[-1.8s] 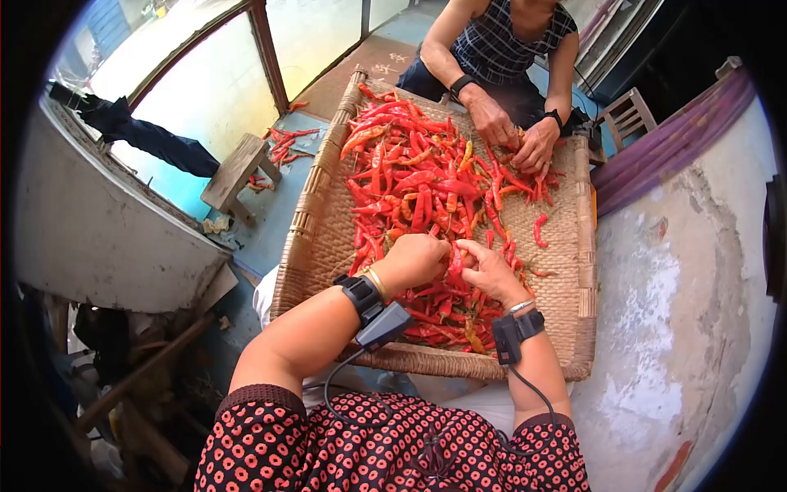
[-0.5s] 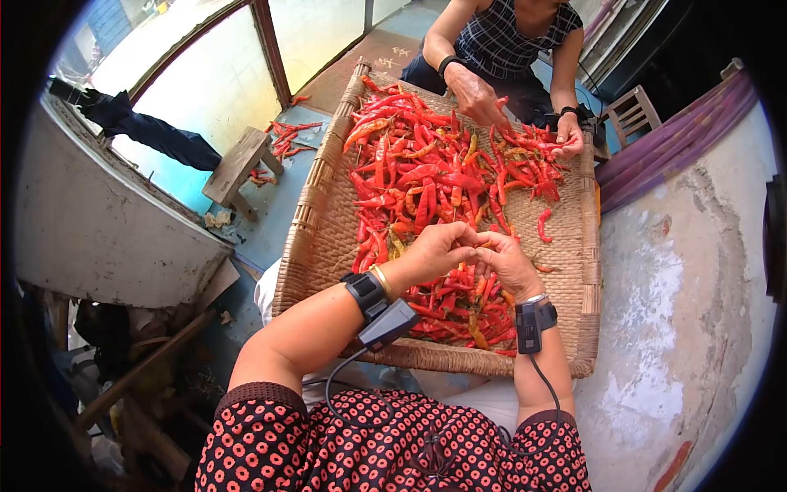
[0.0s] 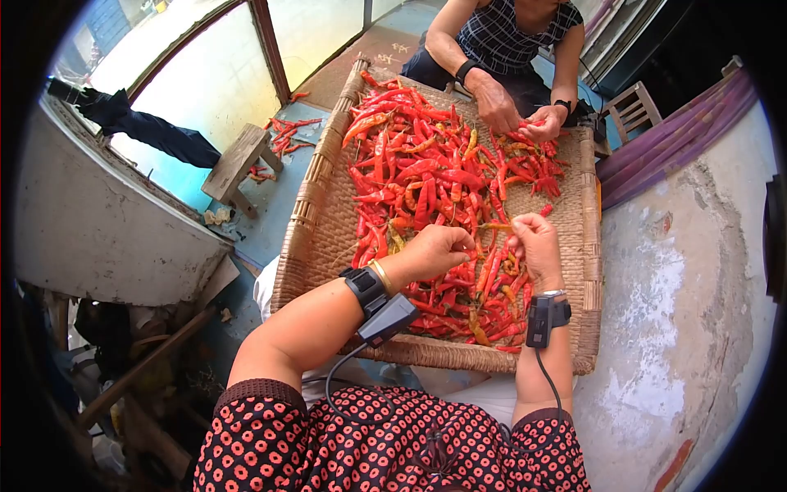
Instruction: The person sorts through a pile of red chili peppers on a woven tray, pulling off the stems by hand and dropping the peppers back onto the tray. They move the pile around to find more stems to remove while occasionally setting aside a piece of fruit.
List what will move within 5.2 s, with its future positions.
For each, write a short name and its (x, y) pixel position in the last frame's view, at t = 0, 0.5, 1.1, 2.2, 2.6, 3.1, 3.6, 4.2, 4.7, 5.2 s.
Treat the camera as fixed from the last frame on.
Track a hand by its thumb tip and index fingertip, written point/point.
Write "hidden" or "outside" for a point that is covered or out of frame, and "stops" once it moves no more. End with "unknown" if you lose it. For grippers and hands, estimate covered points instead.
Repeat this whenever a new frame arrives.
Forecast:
red chili pepper: hidden hidden hidden hidden hidden hidden (455, 214) (463, 230) (476, 243) hidden
left hand: (467, 258)/(470, 246) (469, 253)/(473, 241) (440, 284)/(437, 267) (467, 240)/(467, 239) (464, 238)/(470, 228) (442, 238)/(441, 218) (443, 249)/(443, 230) (447, 247)/(451, 230) (468, 258)/(465, 242) (456, 262)/(450, 252)
right hand: (515, 222)/(512, 222) (475, 245)/(469, 234) (505, 236)/(508, 225) (502, 227)/(496, 219) (477, 254)/(475, 257) (504, 231)/(508, 224) (469, 236)/(479, 206) (455, 244)/(456, 230) (483, 234)/(475, 233) (536, 214)/(531, 206)

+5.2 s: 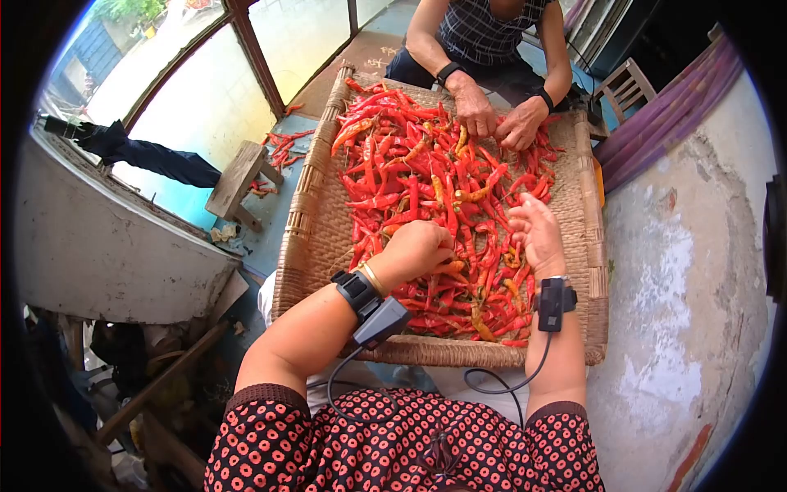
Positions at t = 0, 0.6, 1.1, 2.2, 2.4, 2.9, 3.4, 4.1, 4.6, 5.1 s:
long red chili pepper: hidden (515, 191) (533, 208) (533, 208) (533, 208) (533, 208) hidden hidden hidden hidden
red chili pepper: hidden hidden hidden (465, 227) (481, 211) hidden hidden hidden hidden hidden
red chili pepper: hidden hidden hidden hidden hidden hidden hidden (454, 229) (475, 235) (517, 203)
left hand: (450, 258)/(444, 249) (445, 215)/(442, 207) (441, 236)/(442, 200) (458, 223)/(458, 216) (453, 221)/(451, 209) (452, 248)/(455, 231) (445, 247)/(450, 230) (443, 239)/(438, 233) (466, 250)/(460, 245) (445, 280)/(444, 265)
right hand: (529, 203)/(524, 196) (534, 197)/(523, 194) (456, 240)/(460, 211) (465, 230)/(458, 220) (485, 217)/(479, 209) (456, 230)/(455, 223) (550, 196)/(546, 193) (507, 216)/(506, 219) (473, 239)/(467, 227) (539, 203)/(535, 202)

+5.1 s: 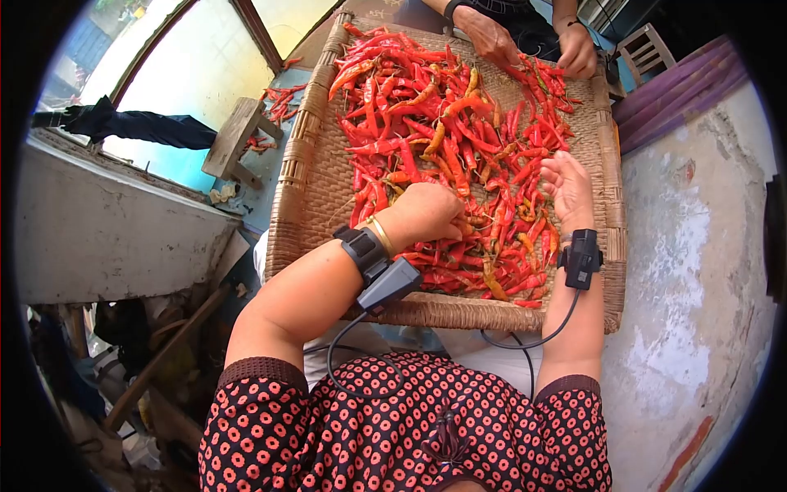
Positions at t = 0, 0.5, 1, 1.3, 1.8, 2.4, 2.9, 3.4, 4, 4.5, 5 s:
long red chili pepper: hidden hidden (465, 203) (479, 196) (519, 197) (552, 132) hidden hidden hidden hidden hidden
orange chili pepper: hidden hidden (464, 226) (494, 243) (494, 243) (494, 243) (494, 243) (494, 243) (483, 222) (552, 164) (552, 164)
curved orange chili pepper: hidden hidden hidden hidden hidden hidden hidden hidden hidden (497, 213) (560, 148)
left hand: (456, 232)/(454, 216) (452, 229)/(459, 217) (444, 218)/(447, 220) (450, 218)/(453, 219) (457, 210)/(462, 195) (465, 217)/(462, 210) (457, 217)/(457, 208) (448, 232)/(452, 217) (457, 228)/(453, 219) (484, 222)/(484, 212) (411, 164)/(401, 150)
right hand: (558, 154)/(553, 153) (488, 218)/(486, 203) (480, 221)/(485, 210) (505, 202)/(507, 198) (545, 191)/(539, 188) (569, 157)/(571, 146) (505, 199)/(506, 186) (522, 199)/(521, 180) (524, 211)/(526, 213) (502, 207)/(491, 201) (563, 164)/(574, 145)

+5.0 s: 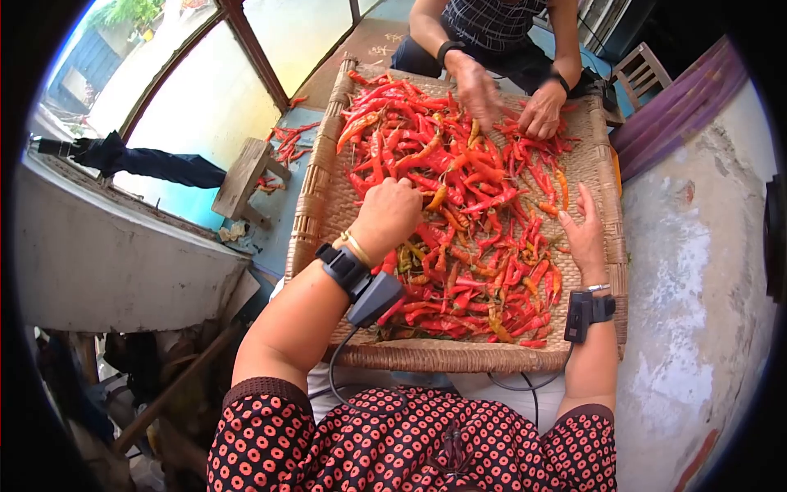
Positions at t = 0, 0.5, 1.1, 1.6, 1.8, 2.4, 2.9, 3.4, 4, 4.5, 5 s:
orange chili pepper: (548, 209) (548, 209) (548, 209) (548, 209) (548, 209) (548, 209) (548, 209) (548, 209) (548, 209) (548, 209) (540, 187)
plump red chili pepper: hidden hidden (485, 241) (547, 187) (547, 187) (547, 187) (547, 187) (547, 187) hidden hidden hidden
small red chili pepper: hidden hidden hidden hidden hidden (489, 241) (574, 194) hidden hidden hidden hidden
glossy red chili pepper: hidden hidden hidden hidden hidden hidden (504, 228) (491, 249) (496, 239) stops
left hand: (417, 219)/(408, 205) (412, 216)/(412, 197) (469, 270)/(458, 255) (435, 215)/(430, 200) (427, 214)/(430, 178) (461, 261)/(448, 248) (467, 262)/(464, 249) (470, 260)/(470, 254) (462, 256)/(463, 251) (460, 259)/(461, 252) (481, 239)/(481, 239)
right hand: (563, 211)/(574, 190) (512, 248)/(511, 225) (503, 239)/(498, 214) (563, 207)/(563, 185) (508, 226)/(516, 188) (511, 244)/(509, 228) (567, 205)/(577, 189) (496, 254)/(492, 247) (560, 207)/(552, 207) (556, 219)/(557, 211) (495, 249)/(492, 231)

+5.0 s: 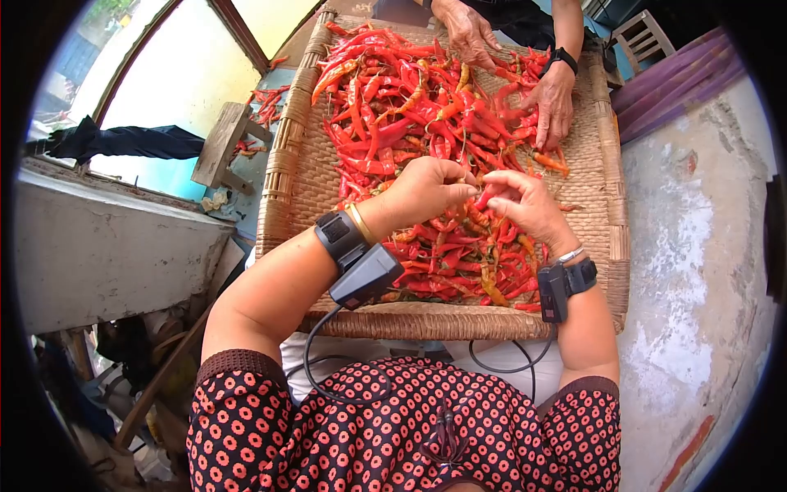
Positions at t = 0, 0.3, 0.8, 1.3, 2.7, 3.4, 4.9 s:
small yellow-orange chili pepper: hidden (485, 189) (555, 152) (555, 152) hidden hidden hidden
orange-red chili pepper: hidden hidden (473, 219) (548, 137) hidden hidden hidden
left hand: (471, 191)/(472, 191) (473, 182)/(472, 182) (445, 233)/(449, 220) (447, 202)/(446, 193) (436, 212)/(430, 209) (428, 197)/(430, 185) (446, 202)/(439, 194)
right hand: (488, 203)/(484, 183) (488, 209)/(483, 194) (497, 191)/(499, 174) (558, 161)/(562, 152) (501, 221)/(506, 214) (470, 225)/(460, 196) (494, 221)/(488, 211)

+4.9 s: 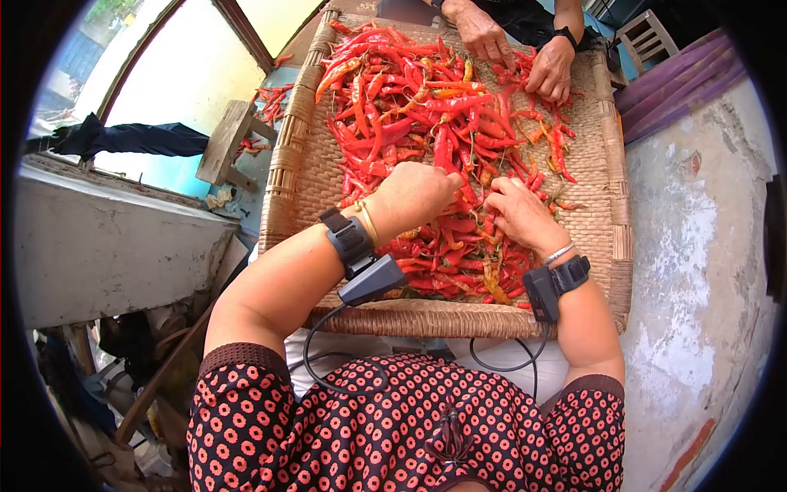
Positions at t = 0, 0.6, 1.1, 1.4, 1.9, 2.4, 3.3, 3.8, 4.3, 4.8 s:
long red chili pepper: hidden hidden (476, 201) (480, 197) (563, 169) stops
red chili pepper: hidden hidden hidden hidden hidden (407, 170) (472, 188) (526, 174) hidden hidden
left hand: (449, 200)/(442, 192) (446, 196)/(439, 183) (464, 215)/(457, 200) (452, 191)/(453, 178) (363, 162)/(353, 152) (389, 176)/(388, 168) (459, 199)/(453, 198) (416, 177)/(404, 174) (391, 181)/(389, 178) (429, 207)/(412, 206)
right hand: (497, 219)/(491, 209) (576, 148)/(576, 140) (479, 224)/(475, 194) (510, 190)/(508, 184) (500, 192)/(500, 174) (479, 205)/(482, 193) (488, 193)/(491, 169) (557, 159)/(552, 146) (500, 189)/(494, 177) (481, 218)/(474, 191)

